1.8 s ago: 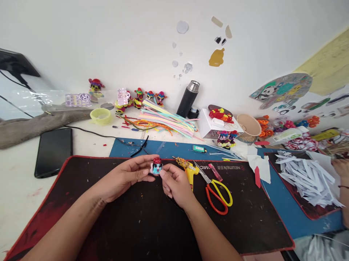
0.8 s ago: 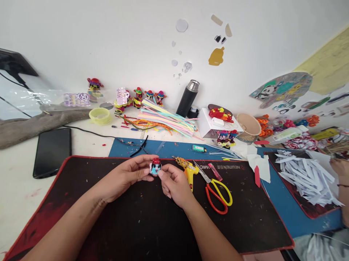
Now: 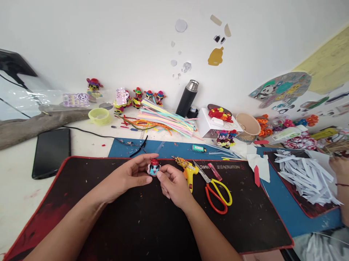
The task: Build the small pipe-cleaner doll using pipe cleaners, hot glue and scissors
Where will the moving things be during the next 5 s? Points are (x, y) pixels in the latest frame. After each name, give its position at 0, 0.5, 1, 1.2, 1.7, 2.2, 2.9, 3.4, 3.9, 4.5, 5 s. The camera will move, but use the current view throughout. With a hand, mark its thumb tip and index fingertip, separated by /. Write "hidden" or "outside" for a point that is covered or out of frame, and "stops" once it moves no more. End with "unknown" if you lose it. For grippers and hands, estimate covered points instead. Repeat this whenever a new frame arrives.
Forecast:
small blue doll with red hat: (154, 167) (153, 168) (152, 168) (149, 166) (149, 167) (149, 168) (148, 169) (146, 167) (145, 165) (138, 155) (150, 163)
left hand: (153, 178)/(158, 156) (155, 176)/(159, 157) (154, 174)/(158, 159) (152, 172)/(155, 157) (151, 172)/(153, 161) (152, 174)/(154, 162) (148, 173)/(151, 162) (147, 171)/(148, 161) (145, 168)/(147, 160) (143, 161)/(140, 150) (153, 168)/(151, 160)

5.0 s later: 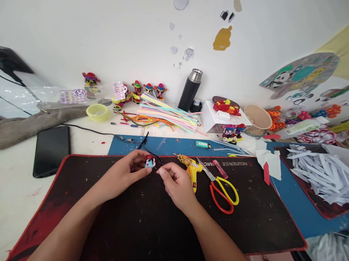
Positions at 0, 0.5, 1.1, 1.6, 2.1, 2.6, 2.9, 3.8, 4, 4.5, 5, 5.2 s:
long black pipe cleaner: (143, 141) (143, 141) (143, 141) (143, 141) (143, 141) (143, 141) (143, 141) (147, 136) (146, 133) (147, 124) stops
left hand: (153, 167)/(151, 158) (149, 165)/(146, 156) (148, 168)/(148, 157) (145, 167)/(147, 156) (146, 167)/(145, 153) (119, 146)/(119, 143) (126, 141)/(125, 141) (144, 139)/(142, 142) (143, 135)/(141, 138) (147, 127)/(145, 126) (147, 128)/(145, 129) (148, 129)/(145, 130)
right hand: (160, 167)/(158, 174) (159, 168)/(157, 175) (158, 169)/(157, 176) (157, 172)/(156, 178) (157, 173)/(156, 178) (157, 173)/(156, 179) (155, 176)/(154, 181) stops

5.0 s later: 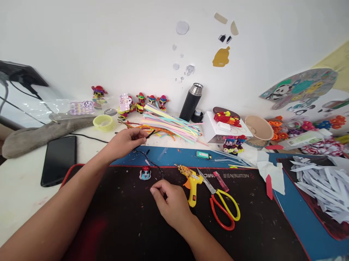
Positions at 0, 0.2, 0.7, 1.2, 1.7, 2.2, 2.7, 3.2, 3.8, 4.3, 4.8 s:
long black pipe cleaner: (148, 136) (149, 137) (149, 158) (151, 172) (141, 162) (126, 148) (131, 151) (133, 156) (139, 154) stops
left hand: (149, 140)/(147, 140) (150, 141)/(148, 141) (150, 160)/(147, 163) (150, 172)/(150, 176) (140, 163)/(140, 163) (126, 151)/(124, 150) (130, 153)/(128, 155) (131, 156)/(129, 157) (139, 144)/(136, 145) (170, 131)/(179, 118) (172, 123)/(172, 121)
right hand: (152, 189)/(151, 193) (153, 188)/(152, 192) (154, 188)/(153, 193) (155, 188)/(154, 192) (156, 188)/(156, 192) (156, 190)/(154, 194) (152, 193)/(150, 196) (147, 200)/(146, 201) (144, 205)/(144, 204) (137, 212)/(140, 207) (130, 221)/(137, 215)

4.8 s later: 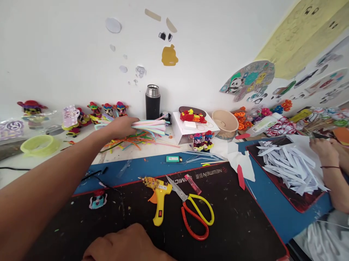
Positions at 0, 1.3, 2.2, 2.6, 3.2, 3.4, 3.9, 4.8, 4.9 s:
bundle of pastel pipe cleaners: (139, 126) (140, 129) (140, 133) (139, 132) (139, 132) (142, 125) (141, 128) (136, 136) (136, 136)
left hand: (136, 131)/(138, 128) (138, 127)/(138, 118) (130, 128)/(134, 127) (130, 128)/(132, 127) (133, 134)/(133, 132) (133, 126)/(133, 125) (131, 128)/(133, 125) (72, 165)/(79, 161) (70, 175)/(76, 171)
right hand: outside/(90, 259) outside/(94, 256) outside/(92, 254) outside/(92, 253) outside/(92, 252) outside/(93, 253) outside/(92, 253) outside/(93, 253) (87, 260)/(94, 252)

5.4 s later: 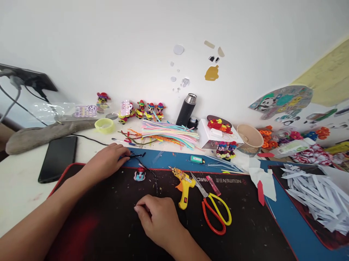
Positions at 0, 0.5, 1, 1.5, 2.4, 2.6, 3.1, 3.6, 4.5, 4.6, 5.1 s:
long black pipe cleaner: (133, 156) (131, 152) (131, 153) (134, 151) (143, 146) (131, 152) (125, 154) (131, 152) (160, 149) stops
left hand: (128, 157)/(130, 158) (127, 154)/(128, 155) (128, 155)/(129, 155) (141, 152)/(139, 153) (143, 150)/(139, 151) (134, 158)/(128, 159) (131, 174)/(132, 173) (126, 152)/(128, 151) (155, 144)/(156, 144) (154, 145)/(156, 143) (142, 167)/(142, 164)
right hand: (136, 208)/(137, 209) (137, 207)/(137, 209) (135, 210)/(136, 209) (136, 209)/(135, 210) (136, 209)/(136, 209) (136, 208)/(136, 209) (139, 204)/(138, 207) (141, 201)/(139, 206) (136, 206)/(135, 205) stops

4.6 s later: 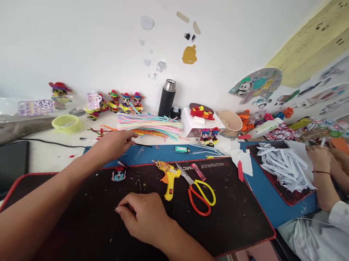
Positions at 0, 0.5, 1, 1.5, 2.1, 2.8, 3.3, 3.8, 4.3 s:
short black pipe cleaner piece: hidden (117, 165) (121, 170) (126, 181) (128, 182) (129, 183) (130, 184) (129, 180) (126, 174)
left hand: (133, 140)/(137, 138) (118, 166)/(119, 163) (119, 170)/(123, 169) (123, 179)/(127, 173) (125, 181)/(127, 178) (128, 185)/(125, 189) (129, 186)/(127, 191) (127, 182)/(123, 187) (125, 176)/(122, 181)
right hand: (116, 210)/(116, 209) (118, 208)/(117, 208) (123, 199)/(122, 204) (127, 181)/(131, 185) (131, 179)/(137, 184) (131, 181)/(137, 186) (130, 183)/(137, 187) (154, 177)/(157, 182) (196, 168)/(199, 167)

